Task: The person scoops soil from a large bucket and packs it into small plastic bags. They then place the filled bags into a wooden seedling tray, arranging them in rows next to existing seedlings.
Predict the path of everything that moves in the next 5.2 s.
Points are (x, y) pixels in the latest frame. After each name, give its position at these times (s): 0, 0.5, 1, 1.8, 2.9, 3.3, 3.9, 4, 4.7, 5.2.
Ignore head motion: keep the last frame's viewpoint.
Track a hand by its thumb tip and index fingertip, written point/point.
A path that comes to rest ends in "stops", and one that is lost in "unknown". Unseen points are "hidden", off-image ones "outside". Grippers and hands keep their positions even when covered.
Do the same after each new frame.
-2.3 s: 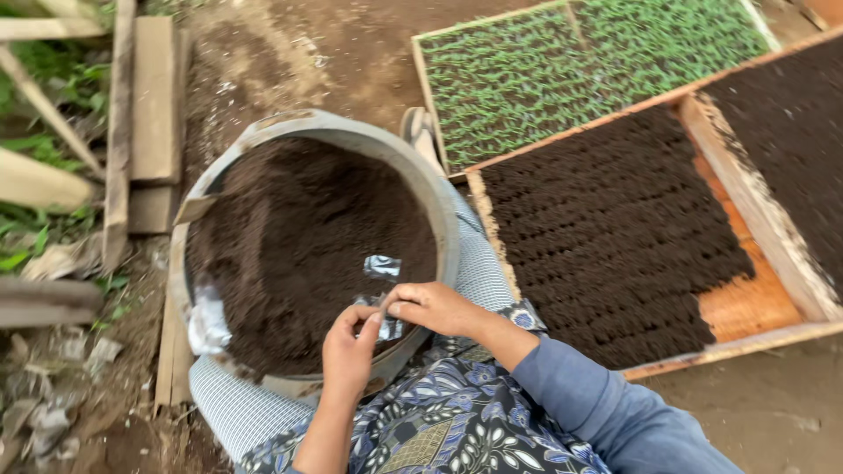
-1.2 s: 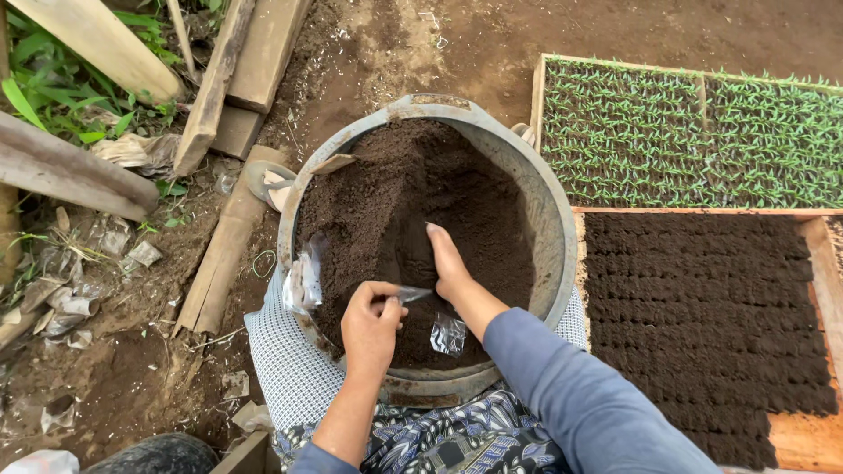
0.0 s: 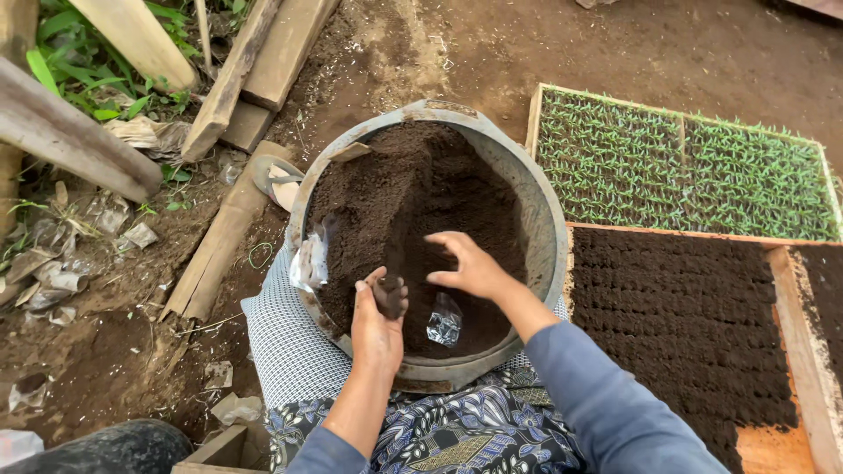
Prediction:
small clear plastic bag: (390, 296) (391, 290) (429, 291) (415, 301) (431, 265) (574, 273) (752, 437) (735, 432) (731, 419) hidden
small clear plastic bag: hidden hidden hidden hidden hidden hidden (463, 264) (468, 255) (494, 306) (500, 321)
left hand: (359, 286)/(384, 272) (347, 276)/(389, 271) (403, 287)/(441, 275) (383, 289)/(409, 279) (380, 252)/(425, 234) (478, 267)/(491, 240) (463, 261)/(461, 256) (470, 257)/(466, 250) (490, 303)/(488, 296) (490, 316)/(496, 320)
right hand: (428, 280)/(428, 238) (415, 290)/(401, 264) (429, 300)/(437, 285) (430, 295)/(425, 274) (438, 270)/(435, 245) (563, 284)/(574, 258) (742, 436)/(750, 437) (731, 435)/(739, 427) (725, 415)/(739, 411) (519, 325)/(507, 306)

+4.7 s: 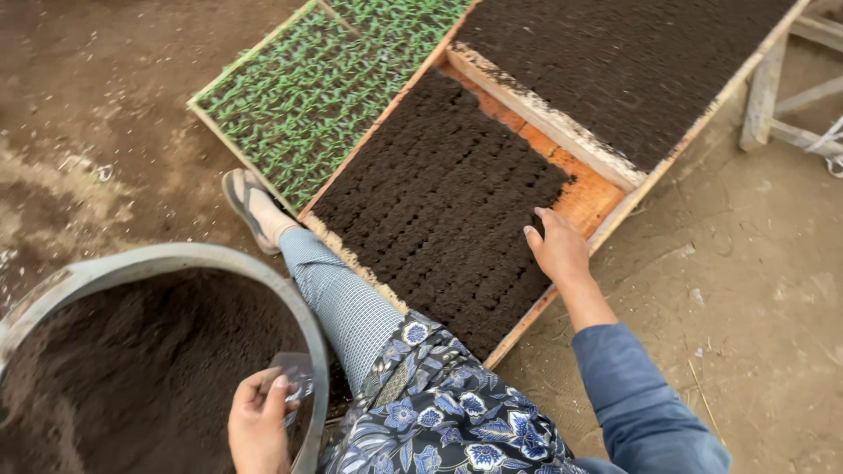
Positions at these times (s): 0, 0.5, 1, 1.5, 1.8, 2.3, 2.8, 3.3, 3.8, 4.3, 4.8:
small clear plastic bag: (290, 374) (275, 412) (184, 473) outside (139, 473) outside (189, 449) (176, 472) outside outside (207, 372)
left hand: (281, 380)/(278, 372) (261, 419)/(272, 414) outside/(181, 466) outside/(173, 462) outside outside/(180, 471) (211, 449)/(209, 439) outside/(144, 468) outside outside (156, 400)/(186, 355)
right hand: (529, 228)/(539, 210) (288, 400)/(272, 389) (187, 460)/(195, 448) outside/(168, 459) (190, 379)/(177, 366) (126, 389)/(124, 419) outside outside/(167, 471) (179, 471)/(162, 442) outside (206, 389)/(190, 357)

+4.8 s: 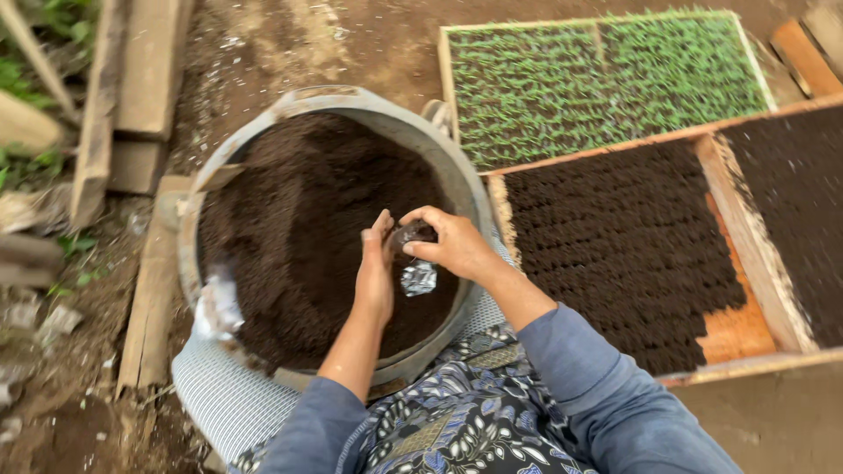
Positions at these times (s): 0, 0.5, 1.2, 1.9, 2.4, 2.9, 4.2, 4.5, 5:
small clear plastic bag: (410, 238) (700, 291) (693, 325) hidden hidden hidden hidden hidden hidden
small clear plastic bag: hidden (394, 274) (420, 283) (417, 298) (387, 325) (334, 293) (327, 299) (325, 317) (276, 326)
left hand: (366, 230)/(386, 214) (400, 276)/(397, 246) (408, 278)/(404, 278) (399, 301)/(407, 293) (387, 313)/(373, 312) (311, 279)/(320, 289) (333, 295)/(327, 272) (285, 319)/(304, 293) (216, 335)/(265, 305)
right hand: (403, 250)/(402, 218) (679, 286)/(696, 268) (699, 318)/(695, 310) (575, 262)/(577, 234) (391, 311)/(386, 314) (344, 299)/(346, 289) (363, 314)/(354, 297) (340, 335)/(323, 289) (311, 303)/(308, 264)

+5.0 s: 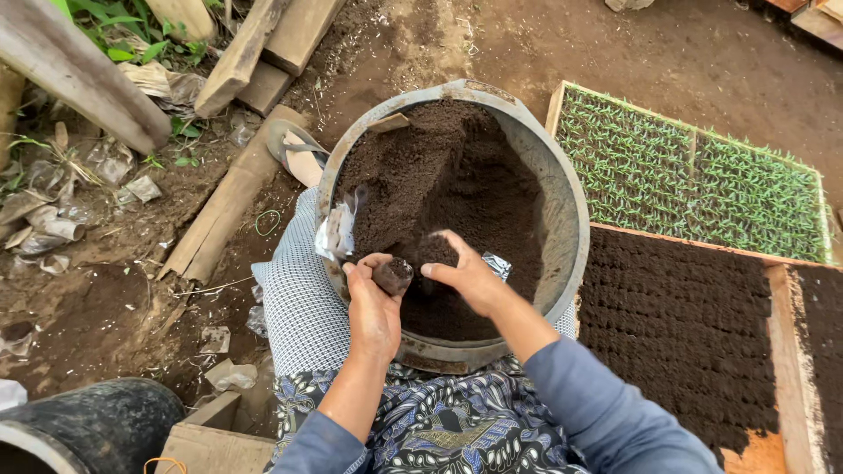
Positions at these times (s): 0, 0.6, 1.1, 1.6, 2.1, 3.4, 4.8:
small clear plastic bag: (393, 275) (420, 271) (502, 244) (761, 406) (729, 441) hidden hidden
small clear plastic bag: (495, 266) (495, 266) (495, 266) (495, 266) (492, 265) (512, 291) (432, 263)
left hand: (343, 262)/(389, 254) (375, 257)/(418, 245) (458, 220)/(484, 209) (463, 273)/(471, 239) (485, 264)/(483, 260) (535, 309)/(515, 264) (451, 274)/(436, 287)
right hand: (418, 270)/(424, 235) (430, 265)/(429, 261) (490, 251)/(495, 223) (751, 404)/(769, 396) (737, 433)/(730, 426) (507, 301)/(506, 300) (459, 258)/(450, 248)

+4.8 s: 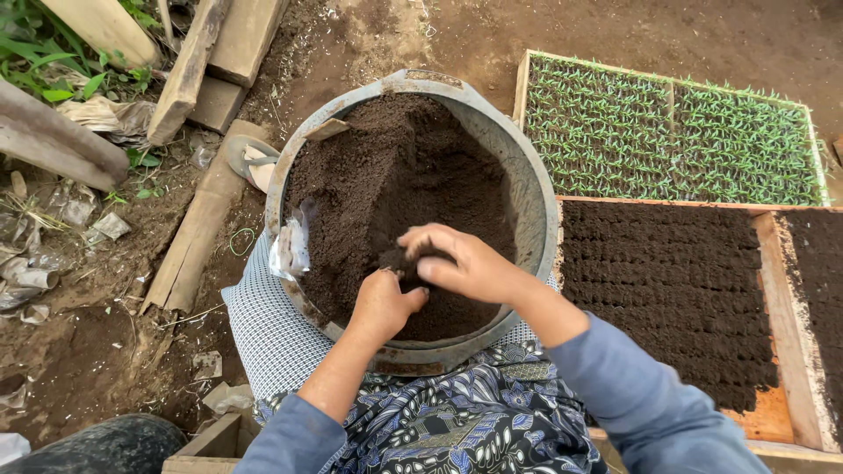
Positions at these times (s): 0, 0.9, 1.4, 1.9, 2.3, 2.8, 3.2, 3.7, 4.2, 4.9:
small clear plastic bag: (402, 270) (355, 281) (386, 271) (483, 254) (766, 359) (746, 390) (732, 387) (766, 389) hidden hidden
left hand: (423, 279)/(409, 294) (304, 273)/(347, 257) (329, 268)/(377, 243) (413, 236)/(454, 220) (458, 255)/(460, 253) (442, 261)/(440, 260) (477, 295)/(476, 287) (443, 321)/(445, 301) (389, 303)/(391, 284) (348, 238)/(351, 226)
right hand: (419, 268)/(410, 258) (390, 271)/(386, 244) (397, 259)/(395, 251) (467, 265)/(470, 238) (749, 357)/(769, 341) (756, 381)/(741, 381) (740, 382)/(733, 379) (756, 382)/(770, 372) (540, 269)/(535, 243) (400, 278)/(388, 247)

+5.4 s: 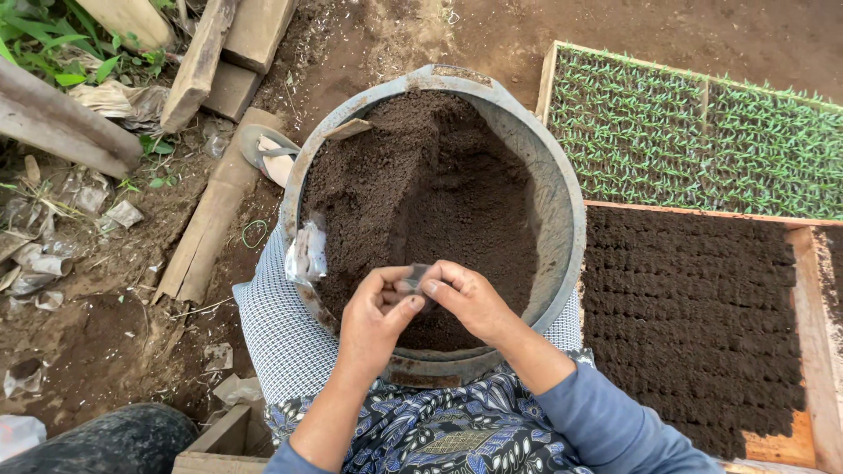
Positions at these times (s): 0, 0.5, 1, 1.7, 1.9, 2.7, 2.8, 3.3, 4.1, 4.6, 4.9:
small clear plastic bag: (414, 280) (423, 305) (396, 275) (420, 292) (432, 289) (435, 267) (447, 263) (414, 293) (423, 295) (445, 297) (438, 296)
left hand: (421, 295)/(409, 272) (446, 316)/(404, 279) (374, 278)/(383, 281) (434, 304)/(426, 289) (444, 302)/(433, 282) (424, 279)/(419, 261) (418, 258)/(421, 246) (393, 281)/(410, 274) (395, 273)/(427, 273) (398, 280)/(413, 257) (410, 281)/(402, 260)
right hand: (426, 282)/(420, 291) (430, 301)/(438, 308) (434, 237)/(434, 215) (450, 208)/(427, 215) (444, 230)/(427, 241) (454, 273)/(458, 264) (456, 276)/(461, 265) (422, 300)/(421, 265) (431, 289)/(423, 278) (450, 292)/(449, 288) (453, 287)/(448, 287)

